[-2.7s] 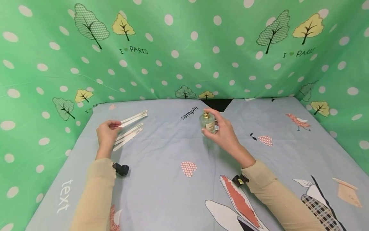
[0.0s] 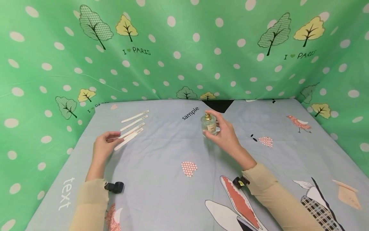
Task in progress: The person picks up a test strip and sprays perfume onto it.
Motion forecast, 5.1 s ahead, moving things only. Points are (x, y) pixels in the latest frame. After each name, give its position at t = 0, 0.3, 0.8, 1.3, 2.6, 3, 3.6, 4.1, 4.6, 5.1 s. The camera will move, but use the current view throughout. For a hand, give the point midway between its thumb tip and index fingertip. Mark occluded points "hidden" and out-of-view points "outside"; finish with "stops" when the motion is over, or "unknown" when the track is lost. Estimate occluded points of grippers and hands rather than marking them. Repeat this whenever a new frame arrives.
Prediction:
white paper test strip: (129, 139) (129, 139) (130, 138) (130, 139) (138, 124) (141, 122) (148, 118) (153, 117) (161, 117) (169, 119)
left hand: (117, 137) (115, 140) (113, 147) (113, 149) (120, 135) (123, 131) (130, 127) (136, 125) (143, 124) (152, 125)

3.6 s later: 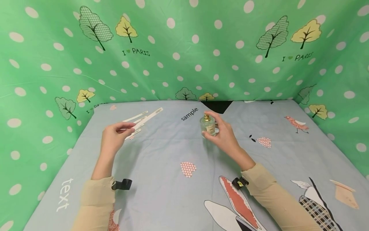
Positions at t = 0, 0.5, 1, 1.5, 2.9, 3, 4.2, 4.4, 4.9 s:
white paper test strip: (148, 119) (153, 118) (160, 118) (169, 120) (183, 122) (184, 123) (182, 119) (181, 118) (178, 115)
left hand: (130, 127) (135, 126) (143, 125) (152, 126) (166, 128) (167, 128) (165, 125) (163, 124) (160, 122)

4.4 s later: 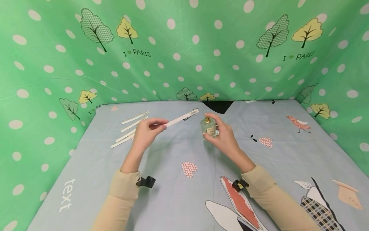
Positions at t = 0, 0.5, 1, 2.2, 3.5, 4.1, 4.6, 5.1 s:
white paper test strip: (181, 118) (178, 115) (174, 112) (159, 109) (136, 108) (130, 111) stops
left hand: (164, 124) (160, 122) (156, 119) (142, 116) (120, 115) (112, 116) (112, 118) (113, 119)

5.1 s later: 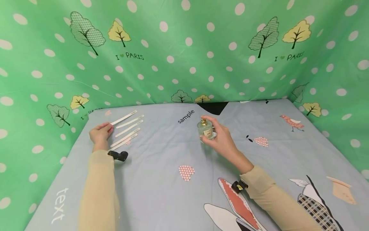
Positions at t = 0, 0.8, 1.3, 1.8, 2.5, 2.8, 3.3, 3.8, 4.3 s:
left hand: (107, 124) (101, 129) (100, 131) (101, 134) (104, 138) (106, 140) (107, 142) (110, 144) (109, 146)

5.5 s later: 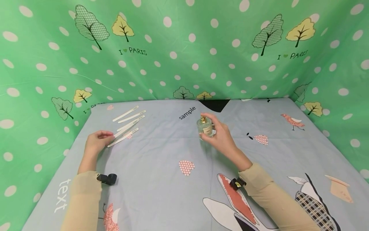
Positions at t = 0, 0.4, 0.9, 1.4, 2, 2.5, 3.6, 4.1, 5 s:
white paper test strip: (127, 128) (128, 126) (131, 123) (137, 123) (145, 122) (154, 121) (176, 120) (182, 121) (179, 120)
left hand: (110, 137) (112, 135) (115, 132) (121, 131) (128, 129) (136, 128) (156, 128) (163, 129) (159, 128)

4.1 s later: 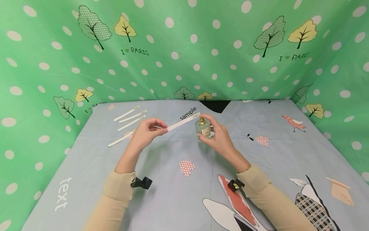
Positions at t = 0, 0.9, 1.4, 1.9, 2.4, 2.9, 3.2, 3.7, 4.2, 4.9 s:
white paper test strip: (183, 121) (180, 120) (175, 119) (169, 119) (162, 118) (154, 118) (149, 118) (140, 118) (136, 120) (133, 124)
left hand: (164, 129) (160, 128) (156, 127) (150, 127) (143, 127) (136, 128) (131, 127) (123, 126) (119, 127) (117, 131)

